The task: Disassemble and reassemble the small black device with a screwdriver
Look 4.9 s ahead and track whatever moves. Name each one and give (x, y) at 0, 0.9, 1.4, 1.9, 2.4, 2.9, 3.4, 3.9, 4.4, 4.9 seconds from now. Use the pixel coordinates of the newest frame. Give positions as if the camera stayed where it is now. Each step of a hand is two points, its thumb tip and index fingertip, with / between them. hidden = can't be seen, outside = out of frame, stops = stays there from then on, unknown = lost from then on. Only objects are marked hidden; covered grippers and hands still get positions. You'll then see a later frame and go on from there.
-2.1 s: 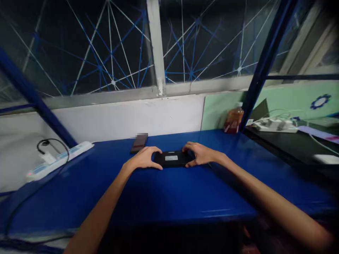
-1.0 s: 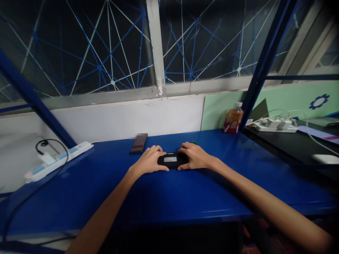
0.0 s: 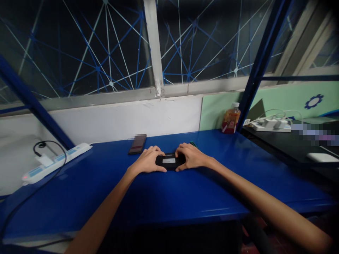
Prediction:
screwdriver with a green and black handle: (195, 146) (195, 146) (195, 146) (195, 146) (195, 146) (195, 146) (193, 137) (194, 134) (194, 136) (190, 141)
left hand: (167, 172)/(165, 157) (159, 170)/(158, 155) (156, 171)/(155, 157) (156, 172)/(154, 157) (156, 171)/(159, 149) (159, 171)/(162, 148) (176, 171)/(175, 155) (175, 172)/(175, 155) (179, 168)/(177, 157) (180, 157)/(179, 152)
right hand: (177, 173)/(178, 158) (182, 172)/(183, 154) (182, 172)/(183, 155) (182, 171)/(183, 155) (182, 170)/(182, 154) (187, 143)/(193, 138) (190, 133)/(193, 134) (195, 128)/(197, 127) stops

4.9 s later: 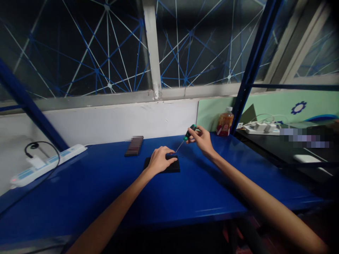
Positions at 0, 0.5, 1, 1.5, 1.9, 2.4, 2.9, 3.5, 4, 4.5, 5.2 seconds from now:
small black rectangular device with a white label: (163, 165) (163, 165) (163, 165) (163, 165) (163, 166) (163, 165) (163, 163) (162, 156) stops
screwdriver with a green and black handle: (186, 139) (185, 139) (185, 140) (184, 140) (184, 139) (184, 139) (193, 133) stops
left hand: (176, 158)/(176, 154) (176, 156)/(175, 157) (174, 155)/(174, 156) (174, 155)/(174, 157) (173, 155)/(174, 156) (176, 158)/(175, 152) (177, 170)/(176, 149) (175, 162)/(174, 143) stops
right hand: (189, 129)/(191, 130) (189, 130)/(190, 132) (189, 131)/(189, 129) (188, 132)/(189, 129) (189, 131)/(190, 128) (189, 132)/(189, 128) (199, 124)/(201, 124) (197, 126)/(200, 124) (198, 126)/(200, 124) (197, 127)/(198, 122) (195, 128)/(196, 124)

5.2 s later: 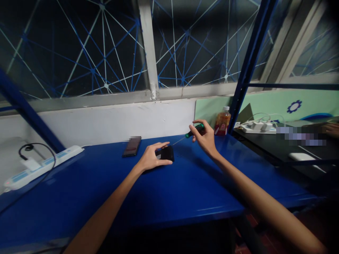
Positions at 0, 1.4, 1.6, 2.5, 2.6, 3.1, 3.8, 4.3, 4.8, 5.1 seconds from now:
small black rectangular device with a white label: (159, 157) (157, 162) (156, 162) (156, 162) (157, 163) (158, 161) (157, 163) stops
screwdriver with a green and black handle: (188, 135) (185, 142) (185, 145) (187, 150) stops
left hand: (171, 162)/(170, 143) (171, 168)/(170, 148) (170, 168)/(169, 149) (171, 170)/(172, 148) (171, 170)/(172, 149) (171, 169)/(172, 148) (170, 170)/(172, 148) (170, 170)/(171, 148) (170, 170)/(170, 148) (171, 170)/(171, 151)
right hand: (191, 128)/(193, 123) (188, 135)/(191, 139) (187, 138)/(193, 145) (189, 152)/(191, 149) (190, 150)/(192, 151) (191, 149)/(192, 148) (189, 146)/(195, 152) (190, 148)/(193, 152) (189, 148)/(192, 150) (188, 148)/(191, 148)

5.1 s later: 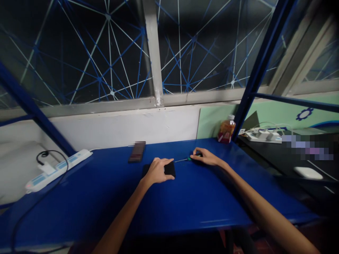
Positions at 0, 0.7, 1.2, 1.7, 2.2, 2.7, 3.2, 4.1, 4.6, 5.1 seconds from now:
screwdriver with a green and black handle: (190, 159) (192, 158) (191, 157) (191, 156) (191, 157) (195, 154) (195, 155) stops
left hand: (175, 179)/(174, 160) (175, 178)/(177, 155) (177, 176)/(177, 156) (178, 176)/(177, 156) (178, 177)/(177, 157) (178, 176)/(177, 156) (178, 173)/(177, 157) (176, 166)/(177, 166) (177, 166)/(178, 167) (176, 175)/(176, 158)
right hand: (191, 157)/(194, 157) (196, 160)/(196, 155) (194, 159)/(197, 154) (194, 153)/(195, 150) (193, 155)/(198, 157) (197, 148)/(201, 150) stops

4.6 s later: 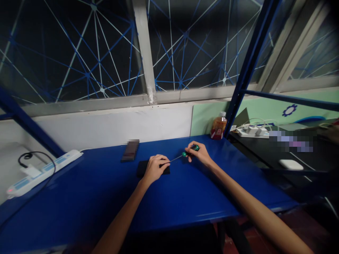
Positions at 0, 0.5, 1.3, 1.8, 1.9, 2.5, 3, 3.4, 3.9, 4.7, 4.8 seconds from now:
left hand: (170, 163)/(172, 164) (169, 172)/(169, 155) (166, 167)/(165, 152) stops
right hand: (187, 149)/(190, 149) (188, 147)/(192, 148) (187, 148)/(191, 149) (189, 147)/(191, 144) (189, 146)/(191, 145) (189, 152)/(190, 145) (190, 156)/(189, 149) (189, 154)/(188, 143) (188, 148)/(188, 145) (188, 153)/(188, 150) (188, 149)/(188, 150)

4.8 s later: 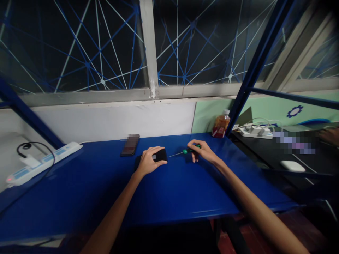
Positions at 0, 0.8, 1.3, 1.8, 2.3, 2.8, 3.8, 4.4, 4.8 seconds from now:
screwdriver with a green and black handle: (185, 151) (185, 155) (185, 157) stops
right hand: (189, 146)/(189, 147) (188, 153)/(191, 153) (188, 157)/(192, 159) (189, 158)/(190, 159) (190, 159)/(191, 157) (190, 157)/(191, 155) (189, 158)/(192, 160) (190, 158)/(192, 159) (189, 159)/(189, 154)

